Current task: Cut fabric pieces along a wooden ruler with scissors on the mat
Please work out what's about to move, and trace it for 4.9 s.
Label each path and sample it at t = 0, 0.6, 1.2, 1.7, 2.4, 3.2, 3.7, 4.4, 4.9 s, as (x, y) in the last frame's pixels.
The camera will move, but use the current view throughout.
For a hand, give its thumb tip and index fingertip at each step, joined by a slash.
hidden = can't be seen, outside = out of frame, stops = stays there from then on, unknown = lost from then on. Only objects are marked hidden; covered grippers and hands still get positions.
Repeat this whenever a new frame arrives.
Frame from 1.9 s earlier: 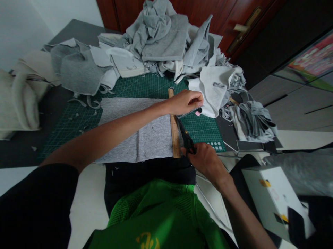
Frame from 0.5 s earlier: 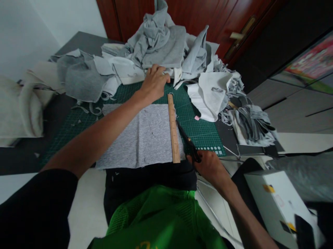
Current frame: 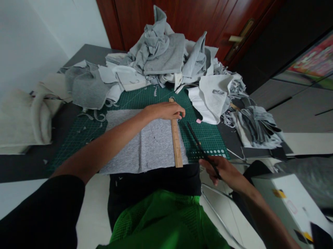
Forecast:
black scissors: (200, 147) (196, 151) (192, 142) (187, 139) (185, 138) (186, 139) (186, 136) (185, 133) (186, 133)
left hand: (179, 119)/(182, 120) (179, 122)/(177, 124) (182, 119)/(180, 121) (182, 119)/(180, 121) (183, 119)/(180, 120) (182, 111)/(180, 114) (183, 111)/(182, 113) (183, 109)/(182, 112) (185, 107)/(183, 110)
right hand: (196, 161)/(207, 171) (193, 166)/(206, 174) (186, 155)/(201, 164) (185, 151)/(192, 158) (183, 149)/(189, 154) (184, 151)/(191, 158) (185, 146)/(191, 149) stops

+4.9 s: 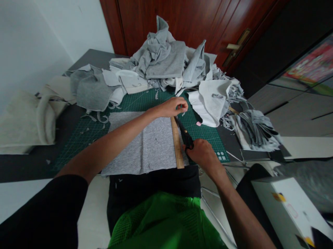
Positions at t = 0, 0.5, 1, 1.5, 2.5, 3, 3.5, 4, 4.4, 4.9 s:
black scissors: (186, 135) (184, 132) (183, 131) (183, 131) (184, 132) (186, 133) (201, 129) (201, 120) (199, 111) (199, 110)
left hand: (186, 110)/(183, 113) (185, 107)/(183, 110) (169, 103)/(174, 103) (176, 111)/(177, 113) (179, 114)/(177, 117) (175, 101)/(176, 104) (163, 99)/(168, 100) (182, 138)/(180, 125) (170, 150)/(171, 134) (148, 135)/(151, 122)
right hand: (185, 145)/(191, 148) (185, 144)/(190, 145) (184, 144)/(189, 143) (185, 144)/(189, 143) (185, 144)/(189, 144) (187, 144)/(192, 147) (199, 142)/(204, 149) (201, 131)/(206, 134) (204, 124)/(205, 122) (200, 122)/(199, 122)

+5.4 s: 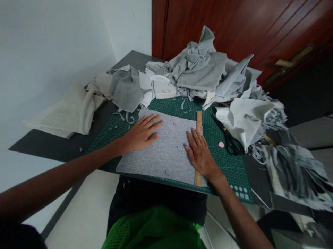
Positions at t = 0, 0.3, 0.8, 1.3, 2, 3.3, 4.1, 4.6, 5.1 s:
wooden ruler: (199, 147) (204, 143) (205, 146) stops
left hand: (158, 134)/(163, 123) (159, 128)/(164, 120) (184, 156)/(188, 143) (103, 161)/(107, 138) (105, 164)/(111, 151) unknown
right hand: (187, 146)/(186, 132) (193, 141)/(193, 127) (196, 142)/(198, 127) (196, 142)/(194, 128) (198, 142)/(194, 130) (196, 142)/(192, 132) (186, 106)/(182, 103) (191, 127)/(188, 119) (191, 127)/(188, 119)

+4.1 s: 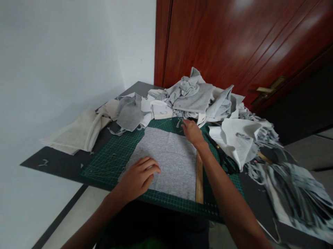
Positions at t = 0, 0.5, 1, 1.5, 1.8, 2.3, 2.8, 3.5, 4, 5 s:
heather grey fabric rectangle: (164, 161) (164, 161) (164, 161) (164, 161) (165, 160) (180, 155) (258, 138) (245, 143) stops
large grey cloth: (194, 98) (194, 98) (194, 98) (194, 98) (194, 98) (194, 98) (194, 98) (192, 100) (193, 102) (196, 108)
left hand: (150, 172)/(160, 176) (147, 164)/(154, 151) (122, 147)/(119, 135) (152, 147)/(159, 139) (157, 135)/(159, 131) (147, 128)/(147, 130) (154, 130)/(157, 129) (156, 134)/(160, 133) (158, 136)/(162, 134) (160, 141)/(160, 123)
right hand: (181, 126)/(178, 123) (187, 145)/(184, 138) (187, 145)/(184, 138) (191, 143)/(187, 138) (193, 139)/(190, 140) (220, 134)/(215, 136) (286, 99)/(286, 101) (190, 115)/(192, 110) (190, 121)/(193, 115) (175, 139)/(179, 137)

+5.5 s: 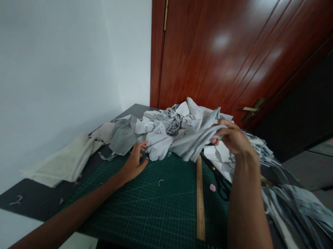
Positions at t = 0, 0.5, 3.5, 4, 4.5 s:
large grey cloth: (195, 142) (210, 158) hidden hidden (206, 164)
small light grey fabric piece: (159, 145) (173, 162) hidden hidden hidden
left hand: (146, 157)/(147, 143) (155, 164)/(160, 153) (114, 113)/(116, 111) (107, 130)/(119, 114) (211, 205)/(189, 160)
right hand: (217, 133)/(222, 133) (212, 134)/(211, 129) unknown

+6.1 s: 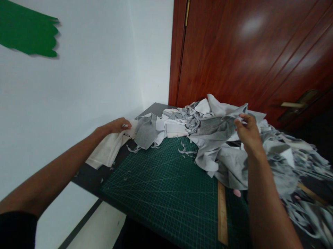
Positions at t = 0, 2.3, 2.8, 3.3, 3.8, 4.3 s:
large grey cloth: (221, 147) (236, 160) stops
pale pinkish-white fabric rectangle: (131, 128) (226, 139) (219, 124) (209, 120) (210, 121) (213, 122)
right hand: (234, 120)/(237, 116) (204, 131)/(209, 141) (199, 135)/(203, 137) (239, 113)/(240, 124) (236, 117)/(244, 137) (238, 116)/(242, 137)

